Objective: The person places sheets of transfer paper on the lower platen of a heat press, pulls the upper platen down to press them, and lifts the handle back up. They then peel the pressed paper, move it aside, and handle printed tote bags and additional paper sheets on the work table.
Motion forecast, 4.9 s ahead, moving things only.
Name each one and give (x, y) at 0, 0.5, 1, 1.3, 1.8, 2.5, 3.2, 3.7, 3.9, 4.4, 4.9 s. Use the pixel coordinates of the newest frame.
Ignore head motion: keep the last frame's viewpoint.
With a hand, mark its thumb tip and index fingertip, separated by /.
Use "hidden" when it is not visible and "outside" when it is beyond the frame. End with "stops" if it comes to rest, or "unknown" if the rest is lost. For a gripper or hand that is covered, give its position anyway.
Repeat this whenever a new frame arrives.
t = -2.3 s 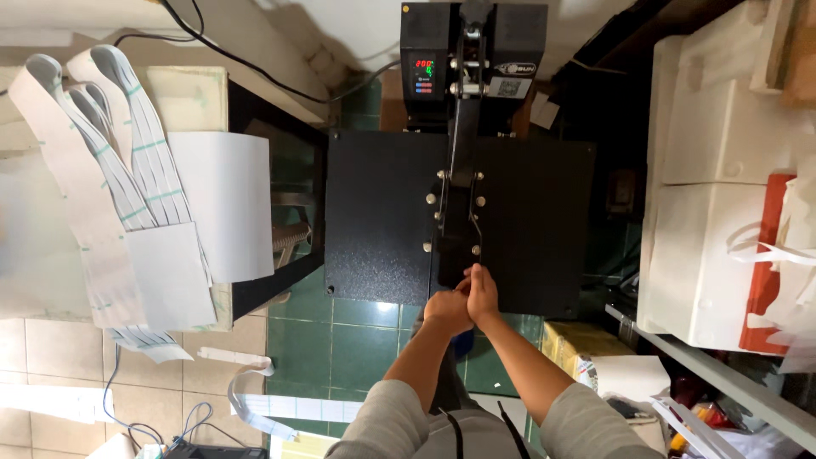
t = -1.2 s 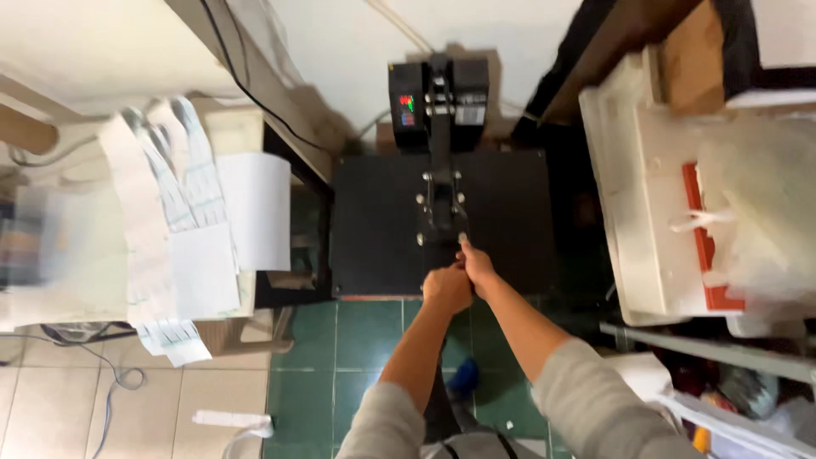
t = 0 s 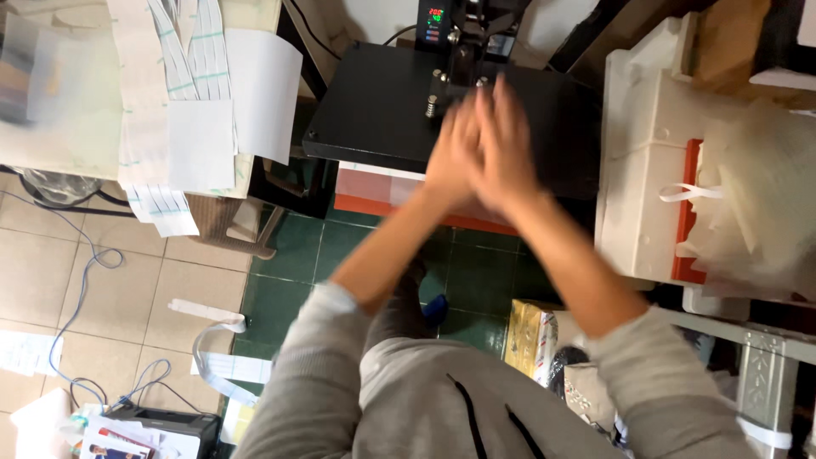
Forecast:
red lower platen: (414, 198) (433, 198) (432, 209) (430, 218) stops
long transfer paper strip: (402, 173) (421, 186) (432, 194) (429, 218) (429, 226) stops
small white paper card: (201, 144) (201, 144) (201, 144) (201, 144) (201, 144) (204, 140) (272, 228) (530, 293) (613, 319) (320, 311) (511, 296)
translucent protective sheet: (402, 189) (435, 198) (434, 215) stops
left hand: (497, 149)/(497, 103) (455, 260)/(448, 224) (455, 294)/(442, 254) (451, 328)/(437, 289) (358, 290)/(346, 267) (211, 179)/(174, 173) (231, 227)/(231, 220) (299, 281)/(298, 271) (309, 293)/(310, 285) (287, 310)/(288, 310) (487, 309)/(500, 296)
right hand: (459, 147)/(482, 94) (457, 293)/(472, 266) (495, 325)/(510, 310) (486, 316)/(500, 302) (454, 292)/(466, 275) (391, 307)/(410, 295) (359, 298)/(378, 276) (536, 307)/(550, 311) (574, 301)/(585, 303) (367, 309)/(361, 288) (470, 337)/(472, 328)

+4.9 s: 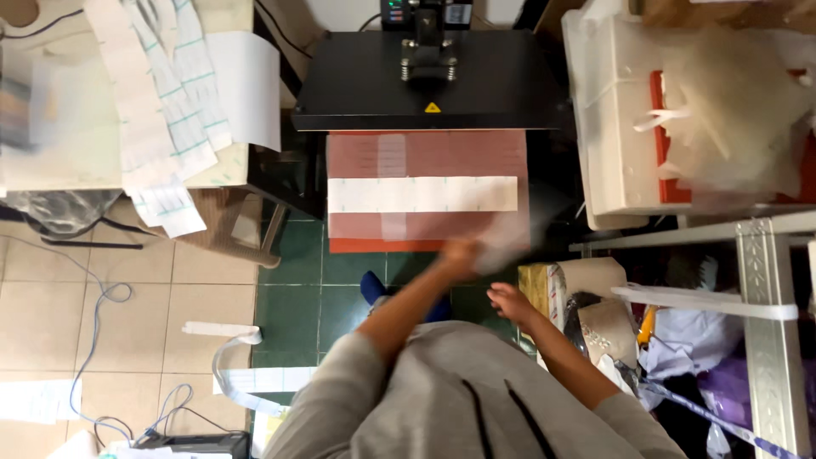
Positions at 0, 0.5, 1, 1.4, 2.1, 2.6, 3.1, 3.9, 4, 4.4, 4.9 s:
small white paper card: (510, 236) (299, 212) (460, 218) (446, 212) (563, 286) (268, 255) (518, 268) (196, 144) stops
left hand: (490, 253)/(500, 238) (295, 246)/(291, 240) (436, 247)/(444, 236) (417, 230)/(421, 229) (507, 277)/(533, 262) (275, 277)/(262, 261) (472, 254)/(487, 240) (222, 199)/(223, 200) (250, 210)/(251, 211) (330, 205)/(330, 204) (340, 202)/(341, 201)
right hand: (479, 284)/(480, 279) (529, 318)/(527, 324) (527, 250)/(532, 254) (618, 256)/(612, 254) (494, 291)/(507, 277) (512, 288)/(513, 292) (439, 286)/(450, 282) (420, 241)/(426, 242) (417, 241)/(425, 242) (354, 230)/(359, 218) (350, 218)/(346, 209)

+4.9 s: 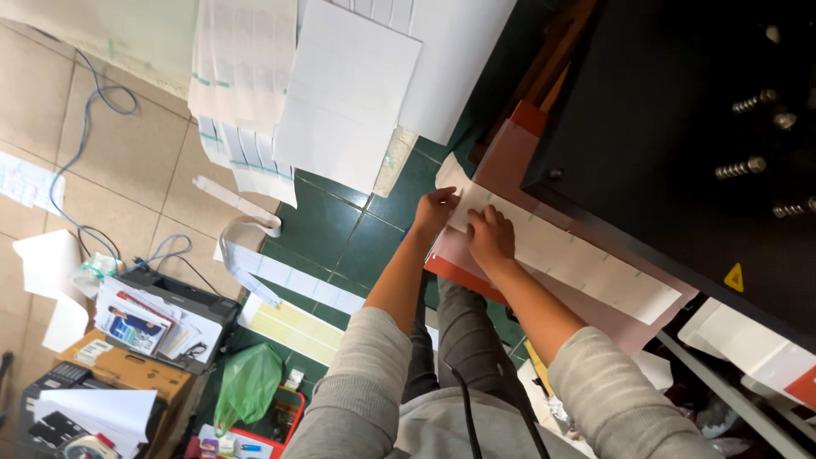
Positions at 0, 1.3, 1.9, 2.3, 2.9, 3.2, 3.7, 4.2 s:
long transfer paper strip: (561, 251) (561, 253) (565, 261) (569, 296) outside outside outside (95, 424)
left hand: (463, 191)/(462, 183) (439, 219)/(466, 173) (458, 270)/(484, 209) (518, 341)/(551, 281) outside outside outside (47, 366)/(17, 361)
right hand: (467, 224)/(467, 208) (470, 243)/(478, 225) (472, 287)/(474, 272) (537, 322)/(534, 312) outside outside outside (190, 356)/(193, 347)

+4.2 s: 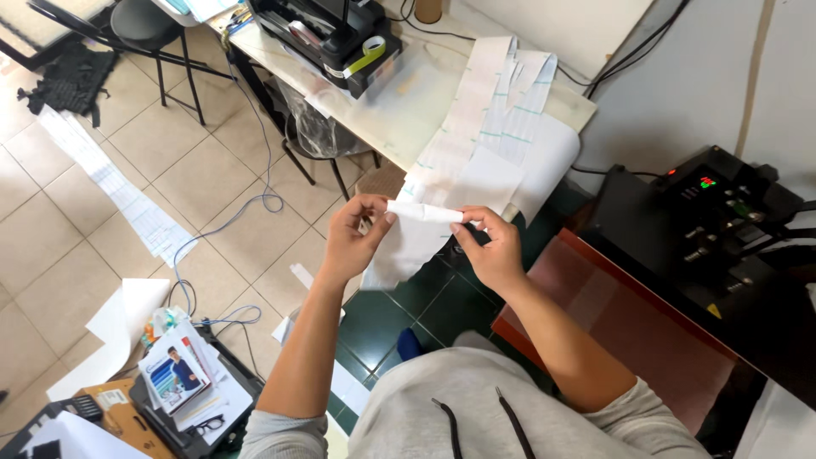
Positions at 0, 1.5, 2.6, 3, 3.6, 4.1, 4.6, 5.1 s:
long transfer paper strip: (414, 236) (463, 119) (461, 142) stops
small white paper card: (487, 181) (489, 204) (489, 195) stops
translucent protective sheet: (622, 326) (622, 326) (622, 326) (622, 326) (612, 357) (588, 369) (604, 391) (609, 386)
left hand: (392, 216)/(386, 209) (442, 229)/(438, 224) (455, 298)/(457, 294) (493, 351)/(494, 342) (512, 336)/(511, 306) (504, 313)/(492, 303) (564, 363)/(563, 360) (627, 421)/(614, 416)
right hand: (454, 226)/(460, 219) (483, 235)/(510, 239) (493, 343)/(508, 344) (536, 427)/(549, 427) outside (646, 454)/outside outside (634, 444)/(636, 436)

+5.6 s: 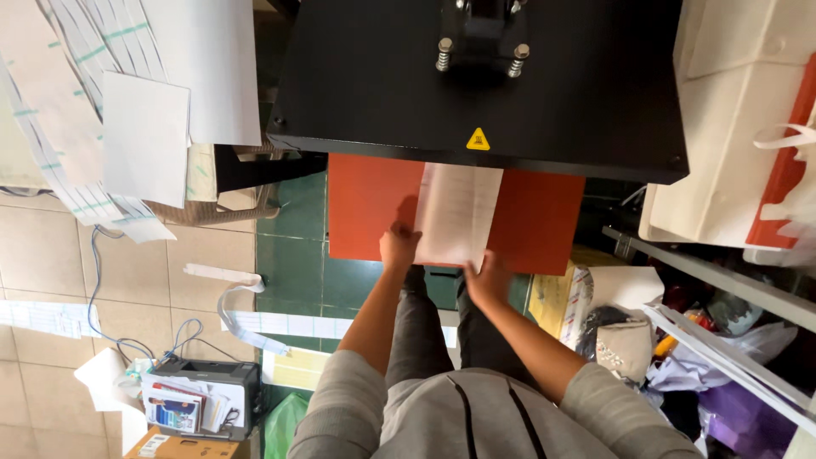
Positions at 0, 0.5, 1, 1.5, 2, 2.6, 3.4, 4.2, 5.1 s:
small white paper card: (145, 139) (145, 139) (145, 139) (145, 139) (145, 139) (145, 139) (145, 139) (145, 139) (160, 120)
translucent protective sheet: (456, 214) (468, 223) (572, 237) outside outside outside hidden hidden hidden
left hand: (424, 229)/(412, 225) (427, 248)/(420, 234) (556, 262)/(559, 242) (676, 258)/(674, 234) (654, 233)/(649, 207) (392, 278)/(375, 264) (258, 391)/(249, 386) (203, 380)/(200, 379) (58, 283)/(61, 275)
right hand: (461, 258)/(480, 245) (485, 261)/(487, 267) (657, 259)/(666, 252) outside (810, 186)/(795, 183) (481, 222)/(478, 204) (270, 335)/(264, 321) (173, 314)/(169, 305) (175, 170)/(189, 148)

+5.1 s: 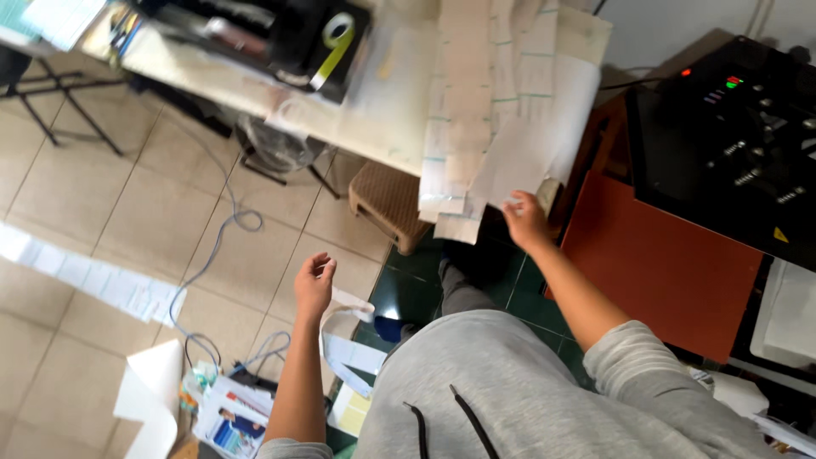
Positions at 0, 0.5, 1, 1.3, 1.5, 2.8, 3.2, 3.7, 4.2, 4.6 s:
large white paper sheet: (574, 115) (574, 115) (574, 115) (576, 128) (571, 135) (510, 50) (507, 96) (496, 107) stops
large translucent protective sheet: (581, 38) (577, 37) (571, 36) (573, 29) (561, 29) outside outside (792, 319) (660, 317) (629, 322)
left hand: (335, 257)/(328, 251) (406, 199)/(397, 194) (485, 180)/(483, 166) (552, 165)/(551, 139) (573, 131)/(565, 88) (457, 44)/(450, 37) (486, 114)/(468, 87) (719, 312)/(765, 264) (635, 210)/(654, 196) (564, 240)/(562, 235)
right hand: (499, 199)/(509, 187) (579, 66)/(593, 55) (581, 33)/(588, 35) (569, 32)/(575, 42) (557, 34)/(559, 44) outside outside (806, 361)/(814, 353) (737, 408)/(748, 405) (687, 395)/(685, 386)

